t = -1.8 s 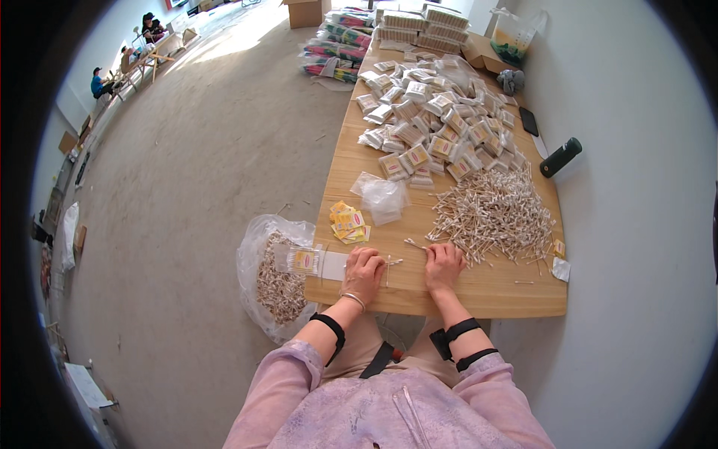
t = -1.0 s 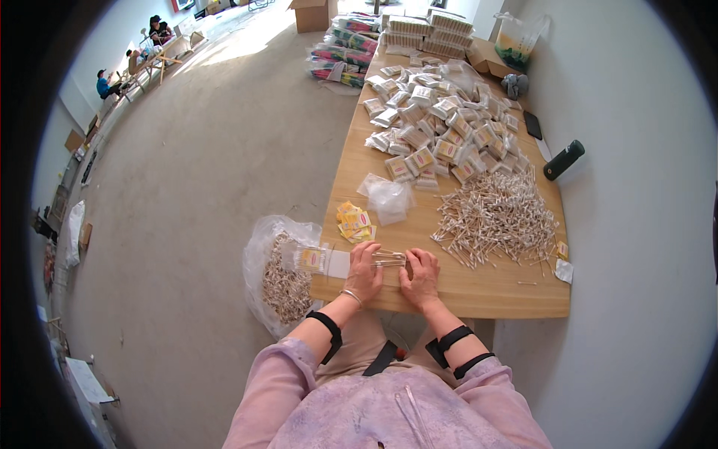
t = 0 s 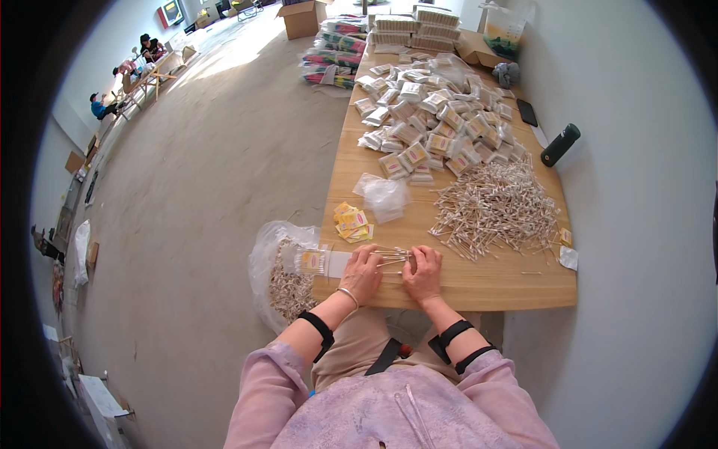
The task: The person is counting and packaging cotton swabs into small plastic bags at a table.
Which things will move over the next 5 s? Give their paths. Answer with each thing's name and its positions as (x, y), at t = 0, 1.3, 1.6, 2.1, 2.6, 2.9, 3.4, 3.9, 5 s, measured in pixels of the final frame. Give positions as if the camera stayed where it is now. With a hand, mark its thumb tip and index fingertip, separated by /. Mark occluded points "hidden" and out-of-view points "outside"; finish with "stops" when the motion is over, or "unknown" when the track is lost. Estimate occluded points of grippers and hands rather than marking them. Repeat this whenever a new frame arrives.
left hand: (380, 273)/(381, 261) (391, 270)/(388, 250) (393, 270)/(388, 244) (392, 271)/(389, 247) (384, 265)/(380, 239) (370, 257)/(372, 236) (369, 249)/(369, 232) (378, 249)/(378, 234) (364, 244)/(373, 234)
right hand: (410, 264)/(414, 249) (447, 251)/(448, 245) (420, 247)/(420, 244) (427, 248)/(425, 240) (391, 264)/(398, 243) (381, 286)/(391, 253) (403, 264)/(418, 235) (406, 259)/(420, 231) (381, 282)/(393, 246)

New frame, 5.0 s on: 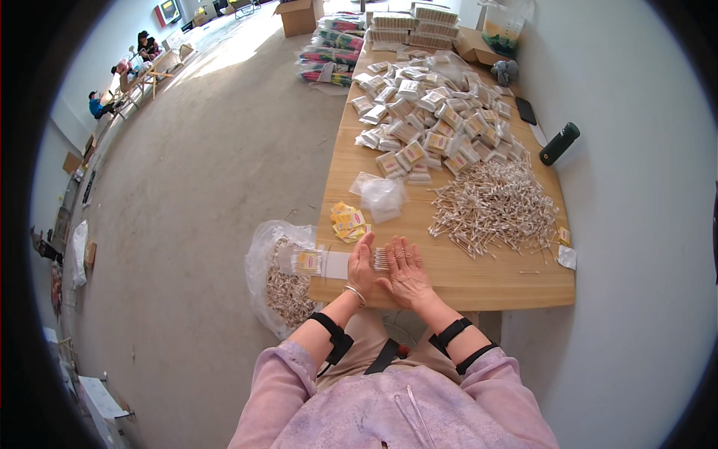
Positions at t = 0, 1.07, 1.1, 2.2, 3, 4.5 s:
left hand: (360, 244)/(369, 234) (362, 239)/(370, 229) (363, 239)/(371, 229) (367, 242)/(375, 233) (366, 246)/(369, 236) (388, 297)/(381, 264)
right hand: (377, 282)/(389, 245) (393, 259)/(403, 231) (395, 256)/(406, 230) (401, 252)/(399, 232) (372, 283)/(396, 245) (379, 282)/(397, 244)

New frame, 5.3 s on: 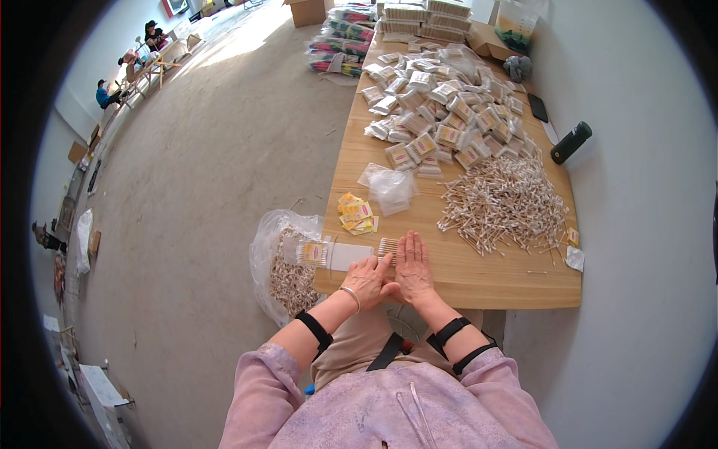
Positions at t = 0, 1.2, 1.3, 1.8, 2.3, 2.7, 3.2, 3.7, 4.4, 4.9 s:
small bunch of cotton swabs: (390, 250) (392, 253) (393, 253) (393, 256) (389, 256) (381, 257) (351, 256) (352, 258) (341, 257) (334, 257)
left hand: (396, 286)/(388, 255) (390, 271)/(386, 245) (386, 270)/(387, 245) (384, 266)/(386, 241) (371, 243)/(371, 228) (368, 242)/(374, 230) (332, 241)/(343, 232) (333, 243)/(343, 233) (307, 244)/(302, 235) (307, 239)/(312, 250)
right hand: (386, 274)/(405, 238) (388, 274)/(405, 238) (386, 273)/(405, 237) (382, 281)/(404, 243) (377, 279)/(402, 244) (374, 276)/(393, 246) (347, 275)/(364, 244) (348, 278)/(363, 246) unknown

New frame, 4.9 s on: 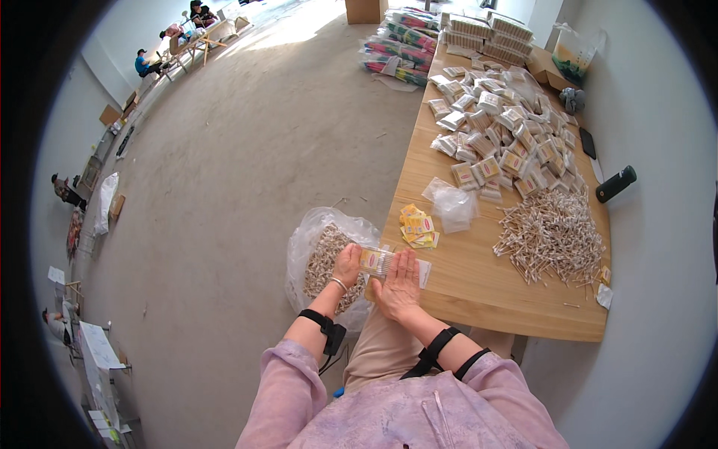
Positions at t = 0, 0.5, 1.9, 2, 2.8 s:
small clear swab bag with yellow label: (372, 260) (373, 260) (368, 256) (368, 257) (390, 269)
left hand: (358, 244)/(361, 254) (359, 244)/(360, 254) (360, 243)/(367, 240) (360, 243)/(367, 240) (446, 287)/(456, 265)

